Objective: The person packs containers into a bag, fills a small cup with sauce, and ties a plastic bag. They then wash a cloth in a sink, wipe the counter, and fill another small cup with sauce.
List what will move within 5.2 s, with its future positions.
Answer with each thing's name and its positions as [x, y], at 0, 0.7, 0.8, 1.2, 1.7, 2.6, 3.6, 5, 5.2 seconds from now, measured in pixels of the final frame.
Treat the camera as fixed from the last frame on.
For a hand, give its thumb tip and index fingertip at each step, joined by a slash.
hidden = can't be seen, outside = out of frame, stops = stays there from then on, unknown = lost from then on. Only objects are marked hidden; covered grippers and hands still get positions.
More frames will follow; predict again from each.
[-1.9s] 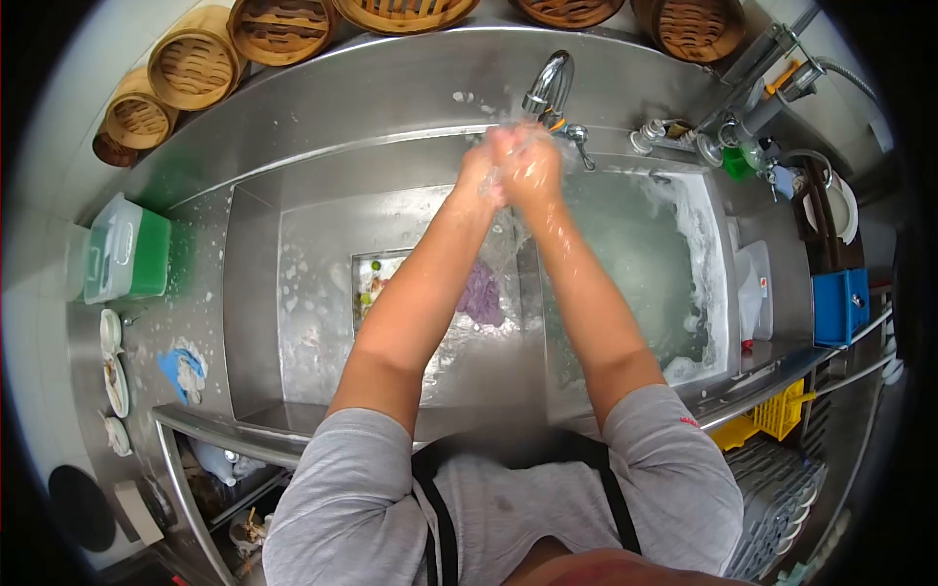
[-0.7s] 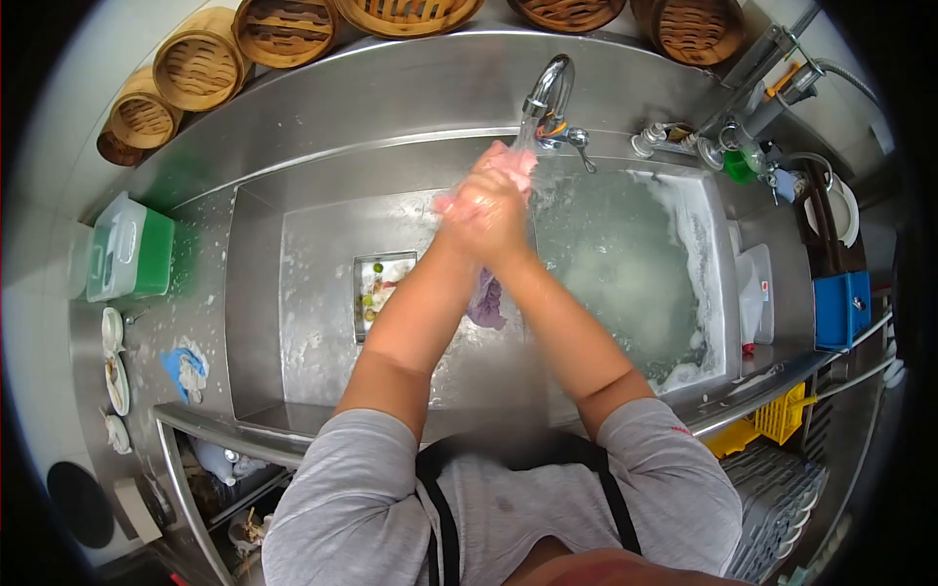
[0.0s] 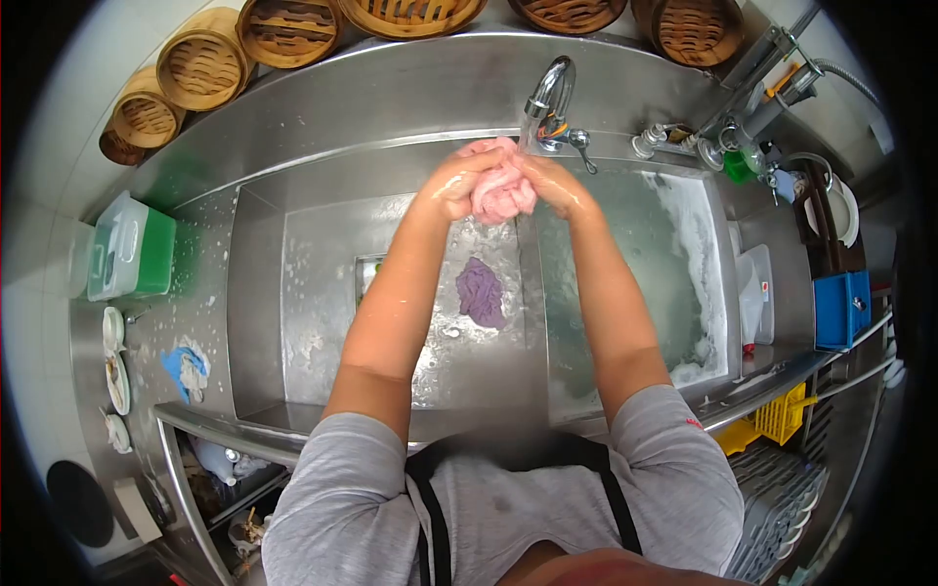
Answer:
pink cloth: [498, 185] [494, 159] [502, 192] [489, 172] [502, 182] [509, 198] [603, 259] stops
small purple cloth: [479, 292] [479, 292] [479, 292] [479, 292] [479, 292] [479, 292] [491, 286] [515, 189] [502, 182]
left hand: [500, 143]/[517, 149] [487, 140]/[508, 155] [503, 146]/[519, 163] [471, 138]/[485, 139] [505, 146]/[520, 158] [502, 149]/[523, 162] [490, 260]/[487, 254] [517, 179]/[520, 165] [486, 141]/[504, 146]
right hand: [512, 150]/[501, 154] [464, 187]/[482, 189] [497, 141]/[505, 152] [518, 175]/[515, 183] [495, 166]/[512, 182] [515, 132]/[511, 149] [495, 162]/[490, 161] [503, 134]/[505, 135] [516, 186]/[509, 184]

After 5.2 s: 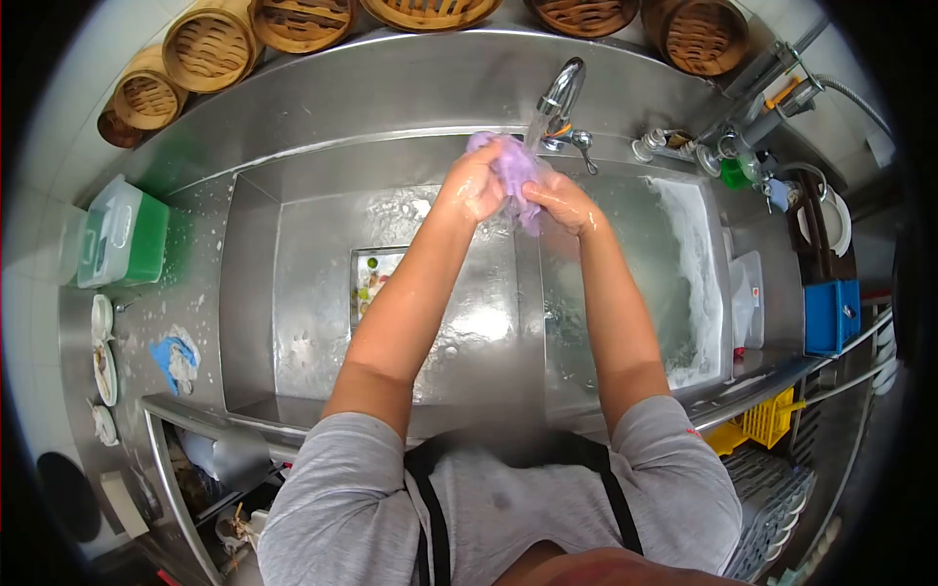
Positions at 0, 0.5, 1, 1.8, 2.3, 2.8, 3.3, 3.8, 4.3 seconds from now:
small purple cloth: [513, 176] [514, 185] [507, 188] [526, 200] [517, 207] [489, 182] [521, 205] [557, 234] [557, 270]
curved chrome faucet spout: [564, 84] [564, 84] [564, 84] [564, 84] [564, 84] [564, 84] [605, 86] [633, 86] [633, 86]
left hand: [495, 136]/[512, 141] [507, 146]/[523, 155] [509, 126]/[526, 147] [514, 132]/[531, 144] [534, 177]/[539, 170] [483, 164]/[505, 165] [514, 159]/[520, 167] [569, 207]/[575, 216] [596, 292]/[584, 286]
right hand: [523, 182]/[514, 180] [509, 152]/[522, 161] [519, 133]/[518, 138] [520, 122]/[518, 135] [512, 148]/[501, 146] [480, 173]/[498, 158] [603, 109]/[612, 83] [657, 195]/[663, 192] [576, 290]/[576, 272]

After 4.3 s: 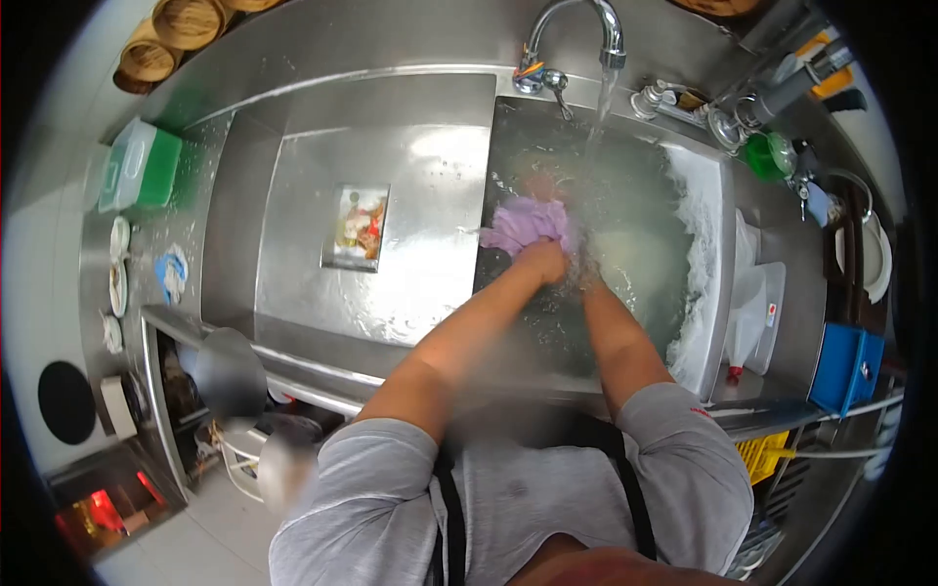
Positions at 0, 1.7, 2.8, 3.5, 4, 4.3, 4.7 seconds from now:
pink cloth: [542, 185] [564, 230] [564, 228] [536, 218] [533, 266] [549, 287] [580, 254]
small purple cloth: [528, 226] [523, 240] [593, 254] [551, 256] hidden hidden hidden
left hand: [564, 257]/[555, 248] [546, 233]/[540, 222] [557, 221]/[562, 224] [532, 251]/[530, 255] [552, 283]/[542, 266] [546, 290]/[534, 276] [599, 215]/[605, 217]
right hand: [549, 252]/[555, 233] [559, 218]/[565, 209] [589, 215]/[580, 210] [558, 255]/[564, 222] [561, 296]/[575, 267] [589, 277]/[596, 264] [580, 239]/[591, 194]

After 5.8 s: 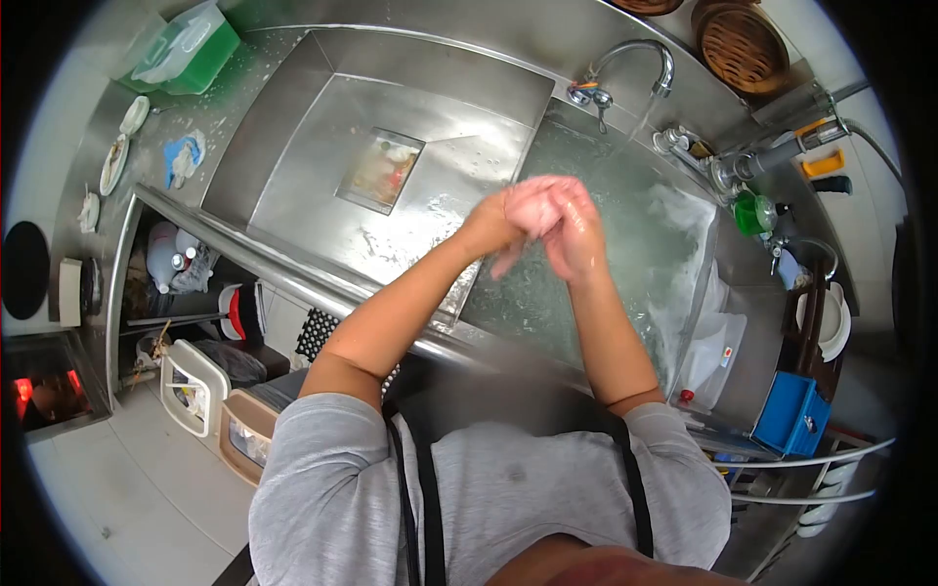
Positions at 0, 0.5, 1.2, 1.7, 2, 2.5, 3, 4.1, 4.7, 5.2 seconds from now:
pink cloth: [536, 212] [412, 169] [333, 119] [390, 100] [353, 122] [360, 97] [320, 161] [323, 204] [292, 344] [315, 568]
small purple cloth: hidden [413, 130] [338, 99] [370, 123] [361, 128] hidden hidden hidden [268, 333] [301, 574]
left hand: [531, 233]/[537, 204] [402, 192]/[382, 147] [319, 102]/[319, 89] [350, 115]/[357, 120] [346, 98]/[358, 106] [377, 125]/[370, 129] [377, 198]/[372, 192] [371, 230]/[389, 217] [257, 345]/[263, 336] outside/[292, 571]
right hand: [553, 187]/[550, 182] [429, 134]/[422, 123] [349, 98]/[345, 97] [365, 101]/[367, 85] [336, 114]/[343, 114] [368, 87]/[356, 106] [307, 166]/[338, 167] [319, 189]/[318, 209] [283, 330]/[269, 320] [281, 556]/[288, 560]

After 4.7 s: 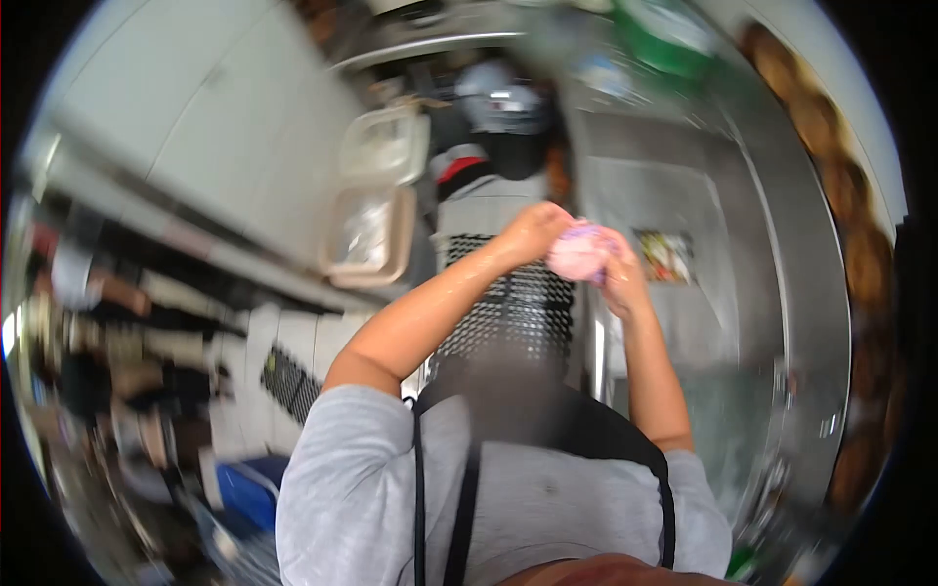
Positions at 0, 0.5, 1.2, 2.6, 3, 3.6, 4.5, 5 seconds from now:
pink cloth: [579, 256] [315, 325] [208, 433] [140, 350] [137, 323] [122, 327] [112, 303] [105, 301]
small purple cloth: [580, 231] [291, 314] [210, 431] [143, 364] [140, 332] [119, 328] [106, 302] [99, 301]
left hand: [566, 225]/[570, 227] [274, 329]/[291, 304] [192, 441]/[198, 431] [147, 387]/[146, 385] [139, 362]/[144, 359] [122, 325]/[123, 323] [108, 306]/[108, 303] [101, 300]/[102, 299]
right hand: [595, 247]/[590, 230] [305, 289]/[299, 297] [207, 428]/[214, 427] [137, 346]/[137, 344] [133, 321]/[134, 321] [116, 325]/[116, 326] [104, 296]/[103, 296] [97, 297]/[98, 298]

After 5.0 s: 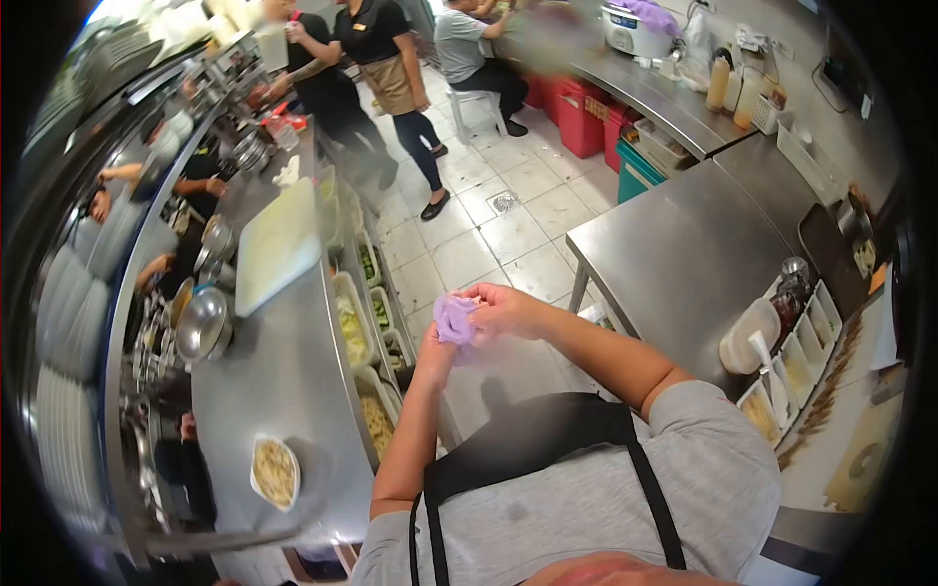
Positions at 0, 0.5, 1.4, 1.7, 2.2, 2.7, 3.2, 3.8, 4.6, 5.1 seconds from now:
pink cloth: [476, 340] [490, 218] [539, 151] [569, 130] [564, 107] [634, 90] [693, 88] [681, 118] [756, 208] [771, 149]
small purple cloth: [456, 319] [484, 191] [530, 131] [548, 100] [555, 83] [606, 66] [675, 55] [712, 121] [785, 212] [787, 159]
left hand: [466, 326]/[463, 308] [474, 200]/[486, 194] [533, 121]/[541, 129] [552, 93]/[559, 107] [556, 86]/[562, 89] [610, 65]/[615, 68] [671, 54]/[684, 55] [658, 79]/[660, 86] [640, 68]/[639, 68] [636, 66]/[634, 64]
right hand: [473, 318]/[460, 304] [508, 195]/[511, 195] [540, 120]/[542, 119] [567, 105]/[567, 105] [576, 91]/[578, 90] [658, 76]/[660, 78] [706, 75]/[706, 77] [689, 115]/[709, 118] [771, 196]/[785, 207] [771, 146]/[776, 150]

